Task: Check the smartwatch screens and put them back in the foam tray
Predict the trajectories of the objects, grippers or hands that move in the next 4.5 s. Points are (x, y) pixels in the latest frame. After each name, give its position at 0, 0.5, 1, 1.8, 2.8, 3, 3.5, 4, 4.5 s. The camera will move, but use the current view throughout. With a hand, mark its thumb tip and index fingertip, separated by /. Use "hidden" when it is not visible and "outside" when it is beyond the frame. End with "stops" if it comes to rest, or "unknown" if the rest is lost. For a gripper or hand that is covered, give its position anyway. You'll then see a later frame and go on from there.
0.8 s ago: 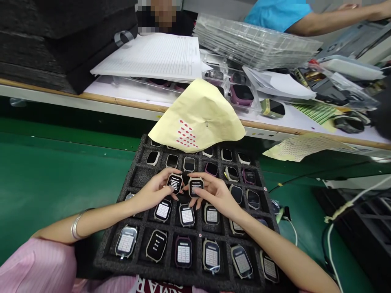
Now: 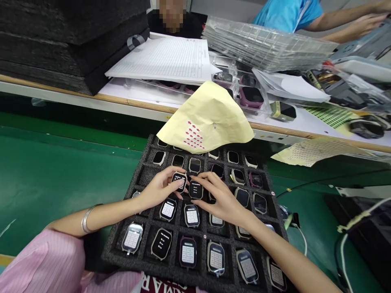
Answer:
silver smartwatch: (178, 181) (179, 183) (180, 186) (186, 184) (181, 188) (181, 188) (181, 193) (181, 193) (183, 190)
silver smartwatch: hidden (216, 191) (214, 191) (208, 190) (213, 195) (214, 198) (218, 201) (214, 201) (210, 194)
left hand: (185, 180)/(187, 172) (187, 190)/(188, 175) (190, 196)/(187, 175) (196, 190)/(195, 176) (190, 194)/(193, 183) stops
right hand: (195, 199)/(190, 178) (219, 191)/(217, 189) unknown

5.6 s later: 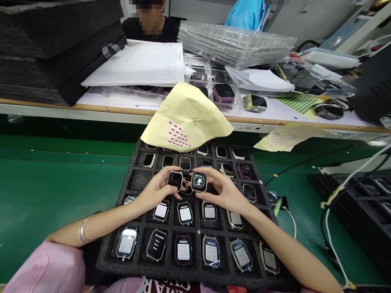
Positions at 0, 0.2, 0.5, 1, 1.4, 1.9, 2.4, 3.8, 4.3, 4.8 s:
silver smartwatch: (175, 181) (174, 180) (174, 180) (170, 183) (172, 186) (173, 185) (173, 184) hidden hidden (178, 191)
silver smartwatch: (199, 181) (198, 183) (198, 182) (194, 185) (196, 187) (197, 191) (195, 186) (194, 197) (198, 198) (198, 189)
left hand: (178, 187)/(182, 169) (178, 186)/(181, 169) (179, 188)/(181, 171) (181, 188)/(179, 173) (179, 192)/(183, 179) (183, 191)/(185, 174) (181, 190)/(184, 173) unknown
right hand: (198, 195)/(194, 171) (199, 194)/(193, 173) (199, 193)/(192, 172) (198, 191)/(189, 169) (199, 191)/(189, 173) (200, 194)/(187, 178) (199, 188)/(187, 174) (211, 207)/(188, 181) (218, 211)/(191, 184) (213, 213)/(191, 181)

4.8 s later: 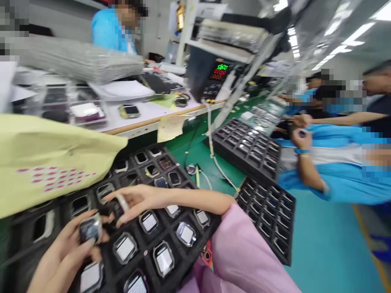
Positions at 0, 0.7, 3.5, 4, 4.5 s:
black foam tray: (125, 230) (125, 230) (115, 263) (119, 267) (119, 267)
silver smartwatch: (90, 230) (78, 223) hidden hidden outside
silver smartwatch: (118, 207) (117, 199) (136, 240) stops
silver smartwatch: hidden hidden (158, 204) (161, 220) (160, 221)
left hand: (95, 236)/(91, 213) (83, 231)/(84, 202) unknown
right hand: (124, 226)/(100, 207) (114, 215)/(100, 192) (183, 190)/(173, 182) (159, 232)/(161, 222) (158, 239)/(154, 220)

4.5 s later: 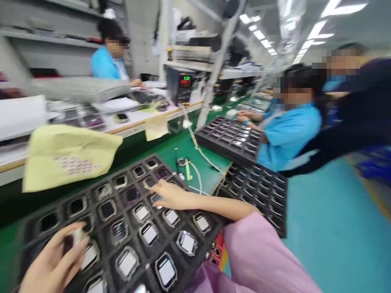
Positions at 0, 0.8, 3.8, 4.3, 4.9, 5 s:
silver smartwatch: (73, 241) (67, 242) (59, 246) (76, 235) stops
silver smartwatch: (156, 199) (112, 203) hidden (117, 206) (116, 209) (116, 209)
left hand: (90, 231)/(84, 221) (84, 235)/(82, 219) (83, 239)/(76, 224) (85, 239)/(85, 215) (85, 241)/(86, 218) (85, 241)/(86, 218)
right hand: (153, 206)/(150, 194) (103, 204)/(95, 198) unknown

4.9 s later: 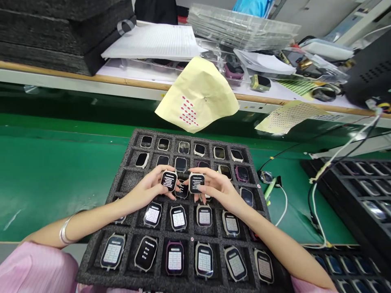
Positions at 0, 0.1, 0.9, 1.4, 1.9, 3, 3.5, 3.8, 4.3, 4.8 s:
silver smartwatch: (169, 181) (168, 181) (168, 183) (167, 182) (167, 182) (133, 184) stops
silver smartwatch: (197, 183) (196, 183) (196, 185) (196, 184) (204, 188) (227, 200) stops
silver smartwatch: (142, 160) (142, 160) (142, 160) (142, 160) (142, 160) hidden hidden hidden (169, 165) (171, 173)
silver smartwatch: (246, 196) (246, 196) (246, 196) (246, 196) hidden (257, 203) (273, 204) (270, 188) (212, 172) (212, 177)
left hand: (170, 189)/(176, 171) (170, 189)/(176, 171) (175, 183)/(177, 173) (173, 181)/(176, 173) (175, 185)/(176, 174) unknown
right hand: (196, 186)/(189, 170) (196, 185)/(189, 171) (196, 196)/(189, 167) (196, 199)/(189, 167) (203, 197)/(196, 176) (246, 201)/(246, 197) (257, 195)/(256, 191) (256, 176)/(238, 167) (214, 174)/(205, 158) (217, 181)/(203, 164)

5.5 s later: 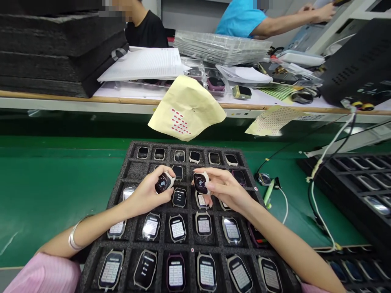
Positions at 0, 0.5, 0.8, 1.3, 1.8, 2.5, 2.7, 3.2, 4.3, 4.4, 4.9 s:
silver smartwatch: (163, 183) (163, 183) (164, 180) (158, 176) (167, 178) (173, 183) (174, 186) (168, 189) (164, 184) (164, 185) (162, 182)
silver smartwatch: (201, 182) (203, 184) (202, 184) (206, 180) (198, 182) (198, 185) (199, 186) (197, 193) (199, 190) (197, 190) (202, 182)
left hand: (169, 189)/(173, 178) (169, 186)/(172, 177) (169, 184)/(172, 174) (166, 180)/(168, 170) (175, 188)/(175, 167) (176, 190)/(180, 174) (177, 191)/(181, 176) (175, 195)/(175, 185) (170, 193)/(172, 182) (171, 193)/(173, 182) (169, 190)/(172, 179)
right hand: (206, 185)/(194, 171) (207, 186)/(196, 171) (206, 184)/(195, 171) (210, 181)/(201, 168) (205, 184)/(193, 169) (198, 189)/(192, 173) (199, 187)/(192, 172) (198, 195)/(188, 181) (201, 195)/(190, 179) (201, 195)/(190, 179) (203, 188)/(194, 172)

